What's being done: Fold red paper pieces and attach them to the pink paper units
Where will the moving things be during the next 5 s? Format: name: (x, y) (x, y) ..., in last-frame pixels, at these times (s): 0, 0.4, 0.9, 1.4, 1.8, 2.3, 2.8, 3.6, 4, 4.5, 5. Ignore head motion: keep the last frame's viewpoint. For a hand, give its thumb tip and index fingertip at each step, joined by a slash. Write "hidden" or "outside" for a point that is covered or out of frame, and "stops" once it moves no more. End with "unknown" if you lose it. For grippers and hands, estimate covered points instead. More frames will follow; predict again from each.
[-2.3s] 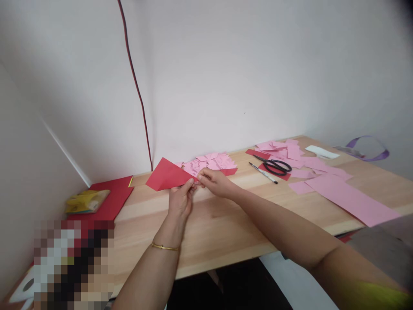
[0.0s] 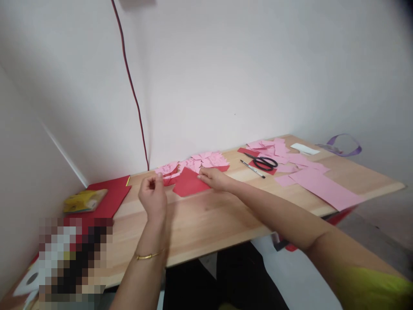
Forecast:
folded red paper: (189, 183) (197, 203) (201, 202) (201, 203) (200, 203) (201, 204) (205, 203) (206, 203) (204, 205) (203, 211) (200, 210)
left hand: (166, 176)/(167, 182) (220, 227)/(216, 212) (228, 238)/(217, 209) (223, 234)/(216, 210) (223, 232)/(216, 211) (213, 224)/(208, 217) (210, 222)/(202, 221) (215, 240)/(207, 205) (210, 257)/(200, 215) (208, 267)/(199, 219) (203, 256)/(197, 215)
right hand: (199, 177)/(204, 181) (209, 196)/(213, 192) (225, 213)/(223, 213) (229, 213)/(223, 209) (230, 213)/(224, 208) (229, 213)/(224, 209) (228, 212)/(225, 210) (232, 215)/(228, 212) (200, 242)/(198, 216) (228, 232)/(227, 209) (206, 246)/(205, 215)

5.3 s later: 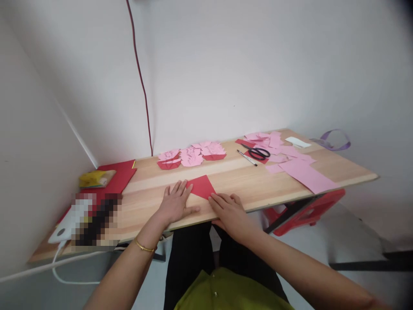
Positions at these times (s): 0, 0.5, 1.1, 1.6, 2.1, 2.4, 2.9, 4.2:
folded red paper: (201, 187) (206, 171) (191, 153) (193, 154) (180, 154) (177, 155) stops
left hand: (196, 206)/(191, 185) (188, 175)/(190, 177) (190, 156)/(188, 154) (191, 158)/(188, 160) (191, 157)/(187, 154) (191, 157)/(186, 156) (192, 158)/(188, 158) (199, 162)/(196, 160)
right hand: (212, 220)/(208, 200) (221, 178)/(217, 179) (199, 157)/(200, 154) (207, 148)/(202, 158) (200, 165)/(202, 166) (198, 166)/(199, 164) (200, 164)/(202, 168) (201, 162)/(203, 166)

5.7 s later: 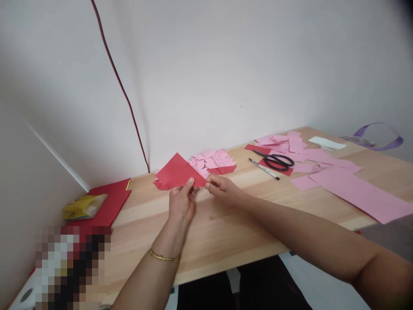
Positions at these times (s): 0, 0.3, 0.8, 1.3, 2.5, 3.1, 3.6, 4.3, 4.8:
folded red paper: (179, 172) (180, 173) (183, 172) (189, 171) (200, 179) (204, 218) stops
left hand: (195, 179)/(192, 179) (196, 179)/(194, 180) (204, 184)/(201, 183) (184, 179)/(179, 177) (195, 185)/(192, 184) (185, 224)/(192, 223) (192, 238)/(196, 237) (191, 233)/(188, 243) (191, 233)/(193, 221)
right hand: (207, 185)/(212, 190) (205, 187)/(211, 191) (206, 185)/(213, 190) (207, 186)/(215, 190) (212, 178)/(214, 179) (217, 209)/(218, 215) (222, 225)/(222, 228) (214, 220)/(217, 216) (215, 219)/(213, 209)

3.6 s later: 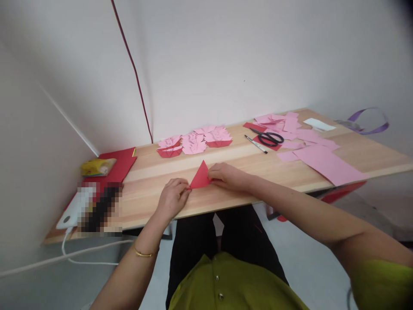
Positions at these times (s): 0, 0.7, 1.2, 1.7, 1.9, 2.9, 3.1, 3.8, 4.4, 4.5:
folded red paper: (201, 177) (200, 179) (200, 179) (200, 178) (202, 177) (201, 179) (202, 173) (204, 175) (201, 148) (198, 141)
left hand: (188, 191)/(192, 190) (188, 188)/(185, 195) (188, 188)/(190, 180) (194, 192)/(202, 189) (195, 193)/(201, 190) (191, 192)/(195, 191) (211, 204)/(208, 184) (202, 192)/(204, 181) (199, 153)/(196, 153) (198, 146)/(195, 147)
right hand: (213, 182)/(213, 185) (207, 180)/(210, 178) (207, 180)/(207, 174) (209, 187)/(207, 189) (211, 189)/(209, 188) (213, 189)/(212, 189) (209, 185)/(210, 185) (209, 170)/(207, 163) (212, 136)/(210, 138) (212, 132)/(210, 137)

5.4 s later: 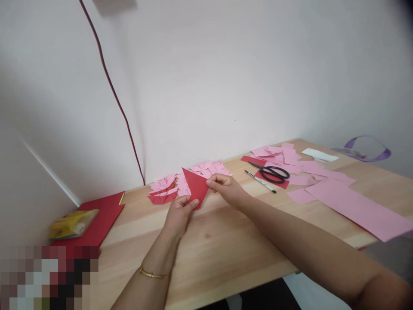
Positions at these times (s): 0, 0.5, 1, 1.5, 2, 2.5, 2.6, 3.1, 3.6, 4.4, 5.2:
folded red paper: (197, 185) (193, 186) (186, 188) (192, 189) (190, 186) (195, 205) (196, 207) (199, 210) (214, 213) (208, 216) (209, 219)
left hand: (199, 201)/(199, 201) (195, 196)/(194, 195) (194, 197)/(195, 200) (198, 200)/(197, 206) (184, 192)/(185, 199) (189, 195)/(189, 192) (188, 194)/(188, 193) (175, 190)/(174, 200) (213, 228)/(220, 222) (205, 233)/(212, 220) (206, 233)/(208, 219)
right hand: (208, 182)/(211, 188) (204, 191)/(206, 193) (207, 186)/(205, 185) (206, 184)/(211, 190) (208, 184)/(212, 188) (206, 198)/(213, 200) (207, 201)/(213, 203) (215, 204)/(219, 206) (222, 203)/(225, 201) (221, 212)/(221, 213) (246, 200)/(246, 201)

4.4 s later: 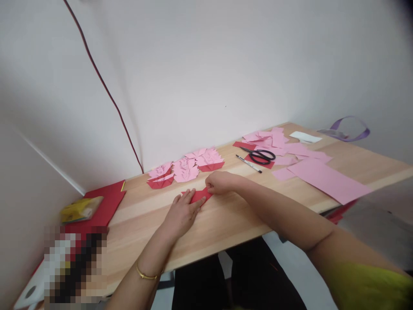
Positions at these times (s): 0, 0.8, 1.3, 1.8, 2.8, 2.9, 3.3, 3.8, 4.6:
folded red paper: (200, 195) (201, 197) (198, 200) (197, 201) (188, 207) (183, 200) (180, 223) (174, 214) (179, 222)
black-handled scissors: (258, 155) (258, 155) (253, 156) (247, 156) (232, 193) (231, 194) (229, 194) (220, 216) (217, 210)
left hand: (199, 209)/(204, 199) (199, 209)/(202, 199) (195, 208)/(193, 194) (190, 204)/(191, 196) (187, 195)/(187, 193) (180, 196)/(179, 194) (173, 228)/(165, 214) (203, 220)/(203, 206) (179, 216)/(175, 212)
right hand: (212, 191)/(213, 192) (234, 180)/(235, 181) unknown

